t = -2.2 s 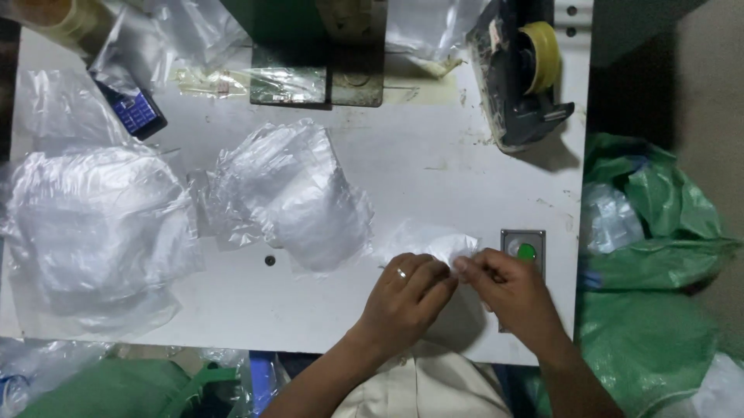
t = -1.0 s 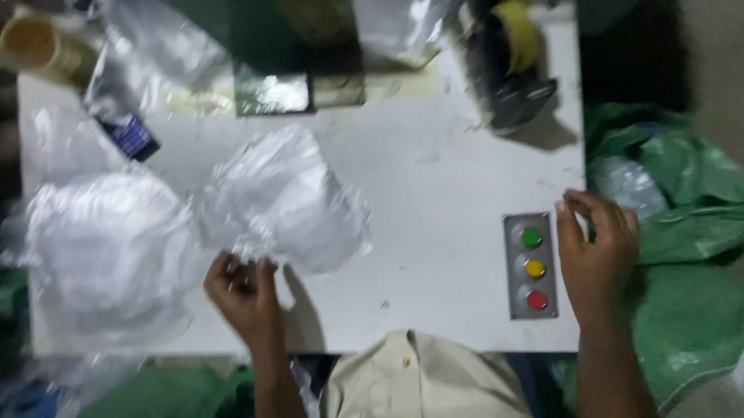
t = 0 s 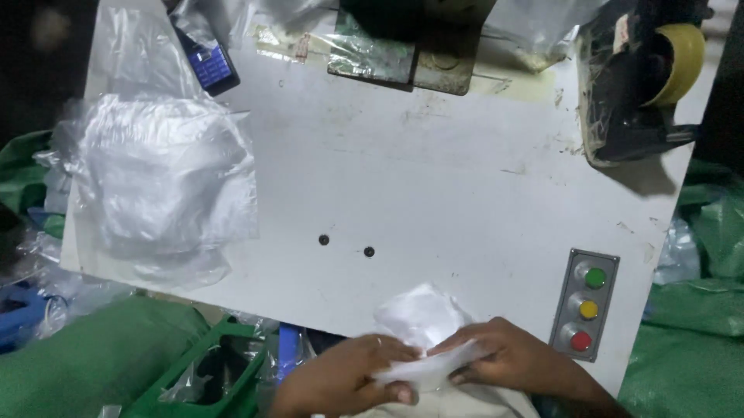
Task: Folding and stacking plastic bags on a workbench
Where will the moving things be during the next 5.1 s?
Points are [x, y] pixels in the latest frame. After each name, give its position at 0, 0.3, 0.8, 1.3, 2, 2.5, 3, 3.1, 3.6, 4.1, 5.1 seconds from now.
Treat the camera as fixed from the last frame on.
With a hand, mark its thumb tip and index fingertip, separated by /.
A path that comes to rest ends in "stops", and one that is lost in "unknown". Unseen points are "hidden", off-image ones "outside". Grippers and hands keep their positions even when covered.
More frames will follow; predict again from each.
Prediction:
stack of clear plastic bags: [427, 337] [420, 340] [425, 301] [449, 282] [447, 278] [441, 298] [429, 314] [428, 321] [443, 306] [429, 274] [422, 256]
single clear plastic bag: hidden hidden hidden [180, 197] [378, 274] [382, 250] [358, 261] [370, 258] [398, 250] [424, 269] [422, 256]
left hand: [410, 397]/[423, 359] [408, 326]/[371, 357] [406, 328]/[408, 282] [194, 212]/[204, 216] [351, 259]/[363, 275] [431, 300]/[419, 296] [409, 282]/[408, 274] [430, 297]/[427, 291] [440, 298]/[439, 285] [479, 332]/[479, 317] [412, 244]/[411, 231]
right hand: [449, 379]/[428, 356] [429, 397]/[417, 320] [421, 328]/[420, 293] [437, 301]/[441, 283] [438, 281]/[445, 277] [439, 301]/[421, 279] [418, 318]/[419, 288] [434, 322]/[415, 297] [439, 293]/[445, 276] [454, 322]/[445, 289] [416, 328]/[427, 289]

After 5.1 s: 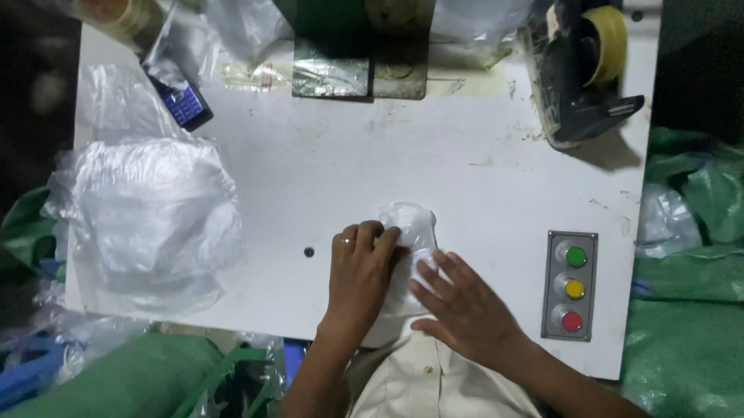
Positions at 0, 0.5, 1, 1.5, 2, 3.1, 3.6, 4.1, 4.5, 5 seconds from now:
stack of clear plastic bags: [407, 255] [412, 313] [416, 316] [390, 267] [418, 269] [458, 286] hidden hidden hidden hidden
single clear plastic bag: [407, 255] [412, 313] [416, 316] [390, 267] [418, 269] [458, 286] hidden hidden hidden hidden
left hand: [397, 245]/[395, 232] [402, 286]/[398, 281] [396, 288]/[389, 286] [396, 287]/[390, 292] [434, 304]/[430, 304] [414, 294]/[405, 268] [438, 298]/[439, 280] [417, 148]/[410, 162] stops
right hand: [409, 327]/[411, 285] [419, 300]/[422, 284] [420, 296]/[421, 275] [616, 81]/[629, 105] [566, 213]/[567, 234] [465, 279]/[482, 267] [667, 258]/[674, 250] [425, 212]/[422, 203] [421, 204]/[424, 189] [416, 204]/[419, 190]

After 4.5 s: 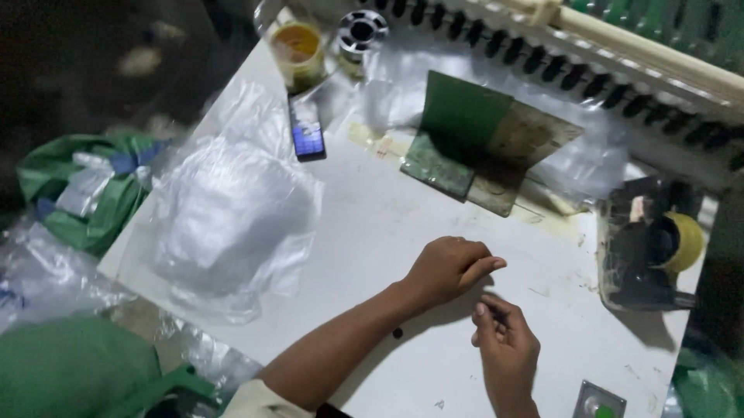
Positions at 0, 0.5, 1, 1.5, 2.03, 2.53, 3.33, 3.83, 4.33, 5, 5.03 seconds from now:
stack of clear plastic bags: [581, 151] [581, 151] [581, 151] [577, 135] [618, 293] [553, 396] outside [498, 400] [510, 406] outside outside
stack of clear plastic bags: [401, 84] [401, 84] [401, 84] [406, 77] [427, 195] [438, 296] [427, 289] stops
left hand: [500, 264]/[488, 268] [497, 262]/[484, 268] [363, 89]/[335, 105] [405, 97]/[379, 96] [421, 224]/[408, 187] [441, 318]/[400, 264] outside outside/[475, 409] [334, 318]/[330, 320] [401, 384]/[398, 377] [408, 385]/[405, 384]
right hand: [481, 310]/[484, 297] [479, 310]/[481, 297] [619, 189]/[602, 201] [545, 184]/[538, 159] [619, 314]/[664, 307] outside outside outside/[515, 415] outside/[500, 401] outside/[454, 389] outside/[454, 395]

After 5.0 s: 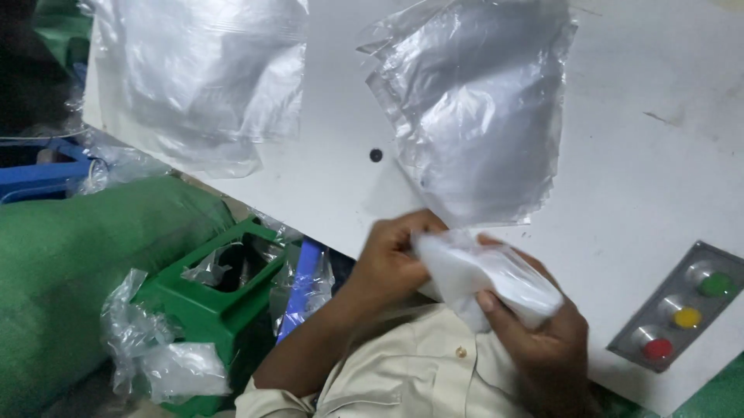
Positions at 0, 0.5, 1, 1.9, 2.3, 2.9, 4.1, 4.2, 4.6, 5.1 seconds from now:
stack of clear plastic bags: [488, 276] [480, 275] [516, 256] [581, 254] [563, 298] [582, 317] [590, 214] [616, 242] [590, 273] outside
single clear plastic bag: [398, 207] [453, 233] [512, 250] [581, 254] [563, 298] [582, 317] [590, 214] [616, 242] [590, 273] outside
left hand: [442, 239]/[437, 238] [512, 272]/[492, 287] [605, 352]/[613, 334] [570, 226]/[581, 229] [542, 261]/[554, 261] [581, 293]/[580, 288] [616, 277]/[606, 285] [631, 299]/[613, 301] [572, 257]/[581, 221] [407, 162]/[401, 159]
right hand: [492, 294]/[506, 252] [486, 312]/[479, 270] [544, 338]/[542, 338] [528, 315]/[564, 283] [570, 293]/[581, 275] [629, 303]/[653, 290] [624, 274]/[634, 310] [651, 301]/[642, 323] [588, 266]/[642, 274] outside

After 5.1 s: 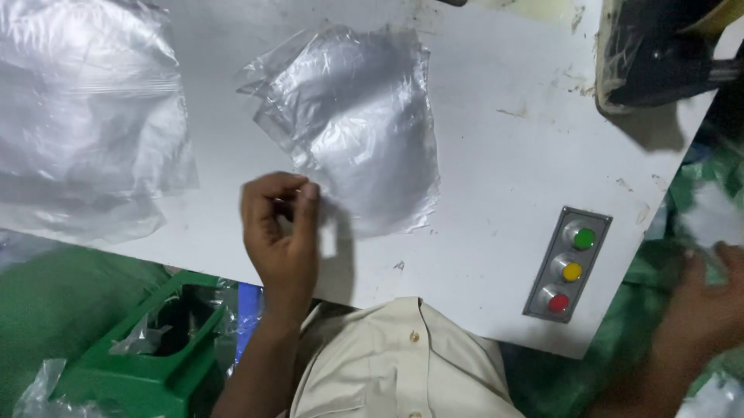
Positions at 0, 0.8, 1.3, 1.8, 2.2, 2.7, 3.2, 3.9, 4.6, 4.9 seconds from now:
stack of clear plastic bags: [358, 130] [457, 272] [424, 332] [492, 225] [451, 258] [466, 244] [459, 261] [438, 250] [417, 238] [426, 204]
single clear plastic bag: hidden hidden hidden hidden hidden [125, 142] [233, 166] [380, 235] [404, 239] [420, 207]
left hand: [308, 188]/[302, 185] [373, 285]/[393, 278] [397, 298]/[356, 324] [406, 260]/[404, 261] [398, 284]/[414, 228] [154, 172]/[154, 181] [272, 209]/[270, 202] [387, 258]/[387, 266] [474, 322]/[461, 313] [413, 250]/[416, 223]
right hand: [693, 253]/[721, 246] [453, 285]/[497, 223] [422, 364]/[419, 313] [504, 240]/[514, 212] [427, 297]/[450, 238] [438, 260]/[441, 243] [427, 281]/[451, 247] [427, 307]/[403, 259] [446, 270]/[450, 273] [469, 236]/[480, 208]

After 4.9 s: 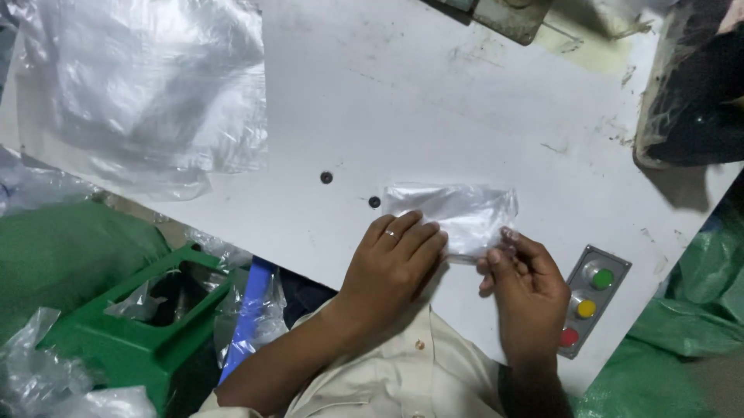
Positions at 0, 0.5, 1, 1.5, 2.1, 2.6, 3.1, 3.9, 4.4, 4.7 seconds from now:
stack of clear plastic bags: [451, 218] [453, 233] [435, 285] [432, 268] [426, 285] [397, 221] [420, 230] [470, 280] [464, 258] [473, 262]
single clear plastic bag: [451, 218] [453, 233] [435, 285] [432, 268] [426, 285] [397, 221] [420, 230] [470, 280] [464, 258] [473, 262]
left hand: [441, 256]/[448, 231] [433, 209]/[442, 199] [436, 261]/[437, 246] [411, 241]/[422, 238] [418, 270]/[417, 263] [397, 262]/[385, 265] [429, 279]/[423, 283] [462, 258]/[454, 254] [448, 237]/[439, 235] [449, 237]/[437, 236]
right hand: [492, 253]/[505, 229] [470, 246]/[491, 207] [452, 283]/[464, 240] [435, 282]/[460, 241] [462, 266]/[461, 241] outside [656, 210]/[640, 228] [473, 251]/[477, 282] [463, 250]/[493, 289] [479, 262]/[505, 229]

